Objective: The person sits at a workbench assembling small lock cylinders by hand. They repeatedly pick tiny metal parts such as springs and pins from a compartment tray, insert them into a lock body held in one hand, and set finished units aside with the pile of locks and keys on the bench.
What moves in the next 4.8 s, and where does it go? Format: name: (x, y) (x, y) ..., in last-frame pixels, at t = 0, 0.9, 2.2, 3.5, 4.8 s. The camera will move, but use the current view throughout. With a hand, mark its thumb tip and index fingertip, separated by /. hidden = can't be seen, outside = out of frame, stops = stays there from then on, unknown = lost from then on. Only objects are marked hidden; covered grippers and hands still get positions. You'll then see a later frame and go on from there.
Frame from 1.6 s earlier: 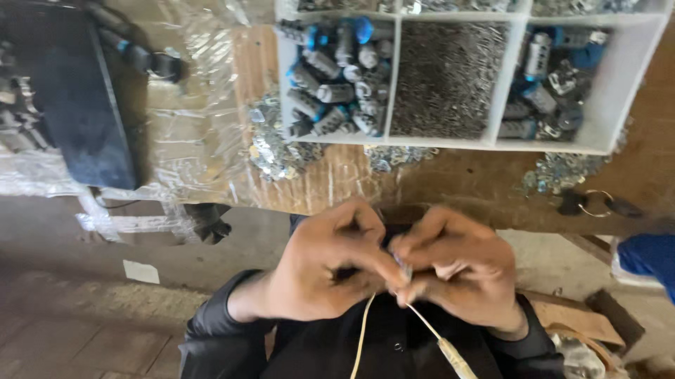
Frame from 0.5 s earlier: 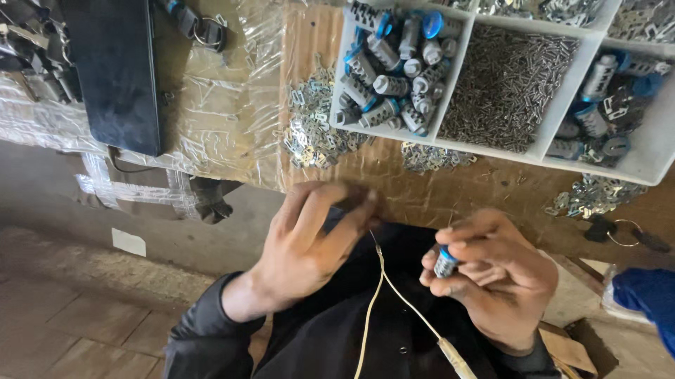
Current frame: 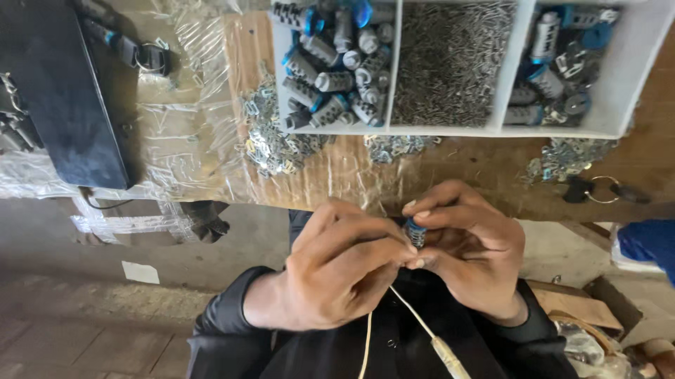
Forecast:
grey lock cylinder with blue cap: (416, 234) (552, 229) hidden hidden hidden
pair of black-headed keys on a ring: (602, 189) (425, 169) hidden hidden hidden
grey lock cylinder with blue cap: hidden hidden hidden (511, 89) (531, 76)
left hand: (393, 242)/(403, 237) (469, 241)/(475, 215) (408, 84)/(403, 77) (475, 97)/(480, 79) (436, 102)/(459, 66)
right hand: (416, 253)/(424, 216) (543, 237)/(547, 219) (530, 93)/(535, 71) (490, 117)/(540, 67) (498, 107)/(553, 59)

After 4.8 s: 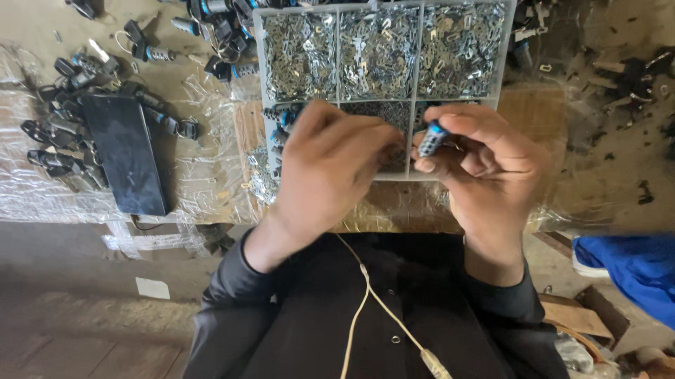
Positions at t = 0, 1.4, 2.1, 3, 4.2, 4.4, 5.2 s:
grey lock cylinder with blue cap: (432, 139) (442, 129) (426, 137) (421, 144) (414, 148) (416, 144) (420, 146)
left hand: (379, 151)/(388, 131) (383, 141)/(391, 126) (374, 130)/(379, 118) (396, 151)/(375, 136) (395, 145)/(366, 141) (401, 148)/(373, 153) (399, 148)/(385, 135)
right hand: (417, 157)/(441, 130) (428, 151)/(455, 120) (414, 156)/(436, 129) (415, 157)/(435, 132) (406, 162)/(426, 137) (407, 161)/(427, 138) (406, 162)/(429, 130)

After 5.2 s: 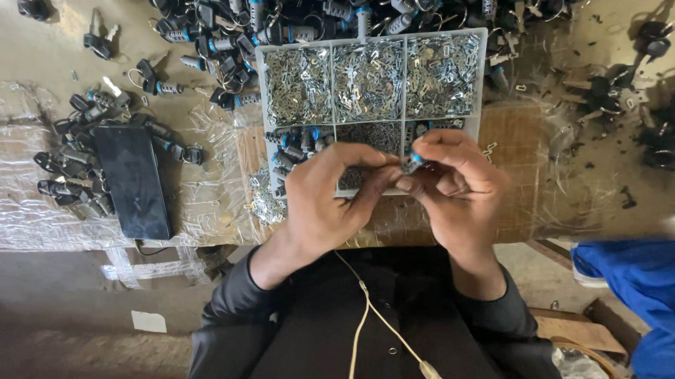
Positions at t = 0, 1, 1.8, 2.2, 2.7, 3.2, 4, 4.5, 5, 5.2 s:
grey lock cylinder with blue cap: (412, 162) (408, 170) (415, 161) (390, 179) (503, 252) (488, 270) (547, 209) (483, 270) (390, 283) (392, 275)
left hand: (392, 165)/(379, 153) (392, 175)/(382, 170) (390, 165)/(377, 157) (374, 185)/(369, 167) (551, 139)/(517, 152) (505, 179)/(519, 178) (426, 247)/(445, 235) (342, 252)/(349, 241) (342, 233)/(317, 198) (347, 241)/(323, 200)
right hand: (400, 178)/(419, 147) (401, 181)/(415, 160) (403, 177)/(424, 151) (387, 188)/(392, 171) (487, 270)/(518, 250) (473, 285)/(503, 273) (529, 227)/(575, 202) (469, 285)/(495, 254) (386, 296)/(394, 270) (388, 287)/(396, 263)

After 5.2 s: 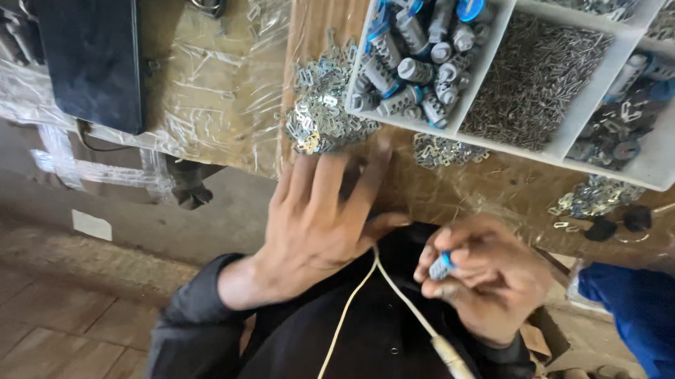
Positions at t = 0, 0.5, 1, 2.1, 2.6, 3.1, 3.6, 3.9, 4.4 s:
grey lock cylinder with blue cap: (441, 265) (443, 258) (406, 283) (461, 265) (468, 266) (480, 281) (463, 278) (446, 282) (451, 264)
left hand: (395, 207)/(382, 143) (375, 218)/(387, 216) (408, 283)/(409, 249) (425, 196)/(427, 177) (374, 198)/(413, 182) (390, 224)/(417, 203) (375, 230)/(399, 219) (377, 237)/(402, 222) (419, 237)/(436, 233)
right hand: (431, 278)/(452, 252) (435, 275)/(457, 240) (404, 291)/(411, 266) (448, 276)/(471, 254) (455, 279)/(481, 252) (467, 290)/(491, 265) (445, 291)/(473, 267) (435, 299)/(459, 270) (438, 286)/(462, 251)

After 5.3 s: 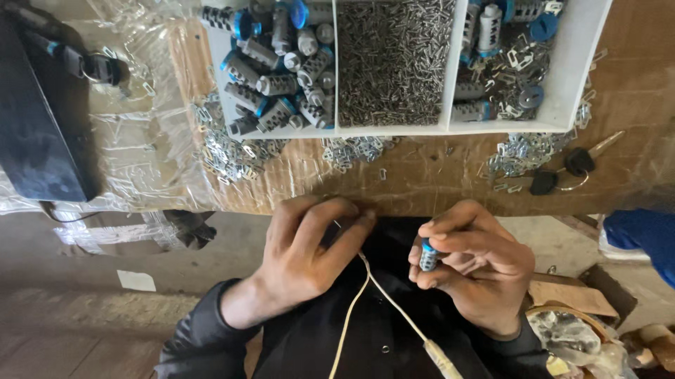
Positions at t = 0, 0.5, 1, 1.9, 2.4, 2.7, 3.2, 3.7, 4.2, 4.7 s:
grey lock cylinder with blue cap: (428, 255) (434, 249) (404, 253) (433, 248) (484, 273) (448, 256) (385, 249) (419, 253) (399, 244) (420, 301)
left hand: (359, 229)/(375, 210) (418, 253)/(425, 250) (370, 229)/(370, 204) (412, 267)/(433, 258) (427, 212)/(445, 194) (402, 253)/(418, 249) (345, 258)/(354, 225) (332, 216)/(301, 167) (383, 263)/(377, 257) (421, 309)/(449, 294)
right hand: (419, 276)/(434, 239) (426, 267)/(440, 231) (404, 267)/(405, 230) (430, 273)/(437, 241) (474, 290)/(494, 266) (449, 277)/(460, 242) (389, 275)/(385, 239) (416, 266)/(425, 231) (402, 267)/(402, 230) (430, 319)/(426, 288)

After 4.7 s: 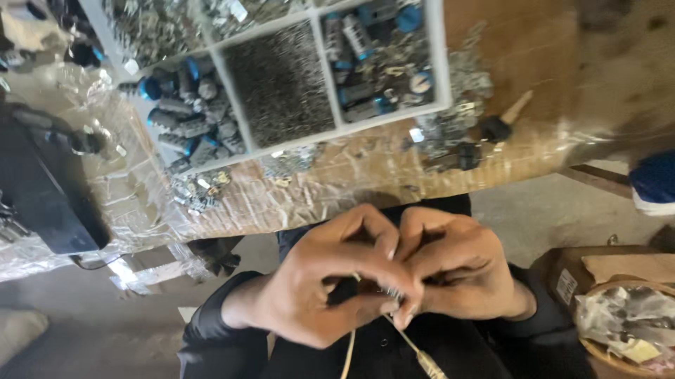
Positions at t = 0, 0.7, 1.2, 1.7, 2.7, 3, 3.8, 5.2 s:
grey lock cylinder with blue cap: (394, 292) (376, 216) (340, 243) hidden hidden hidden hidden hidden
pair of black-headed keys on a ring: (483, 144) (345, 272) (286, 280) hidden hidden hidden hidden hidden
grey lock cylinder with blue cap: hidden hidden hidden hidden (377, 62) (365, 75) (364, 87) (376, 67)
left hand: (391, 299)/(409, 280) (338, 257)/(321, 235) (301, 276)/(304, 255) unknown
right hand: (407, 307)/(398, 278) (394, 230)/(383, 193) (349, 247)/(338, 220) (403, 57)/(409, 23) (375, 100)/(382, 36) (362, 111)/(374, 49) (364, 109)/(374, 67) (367, 100)/(385, 38)

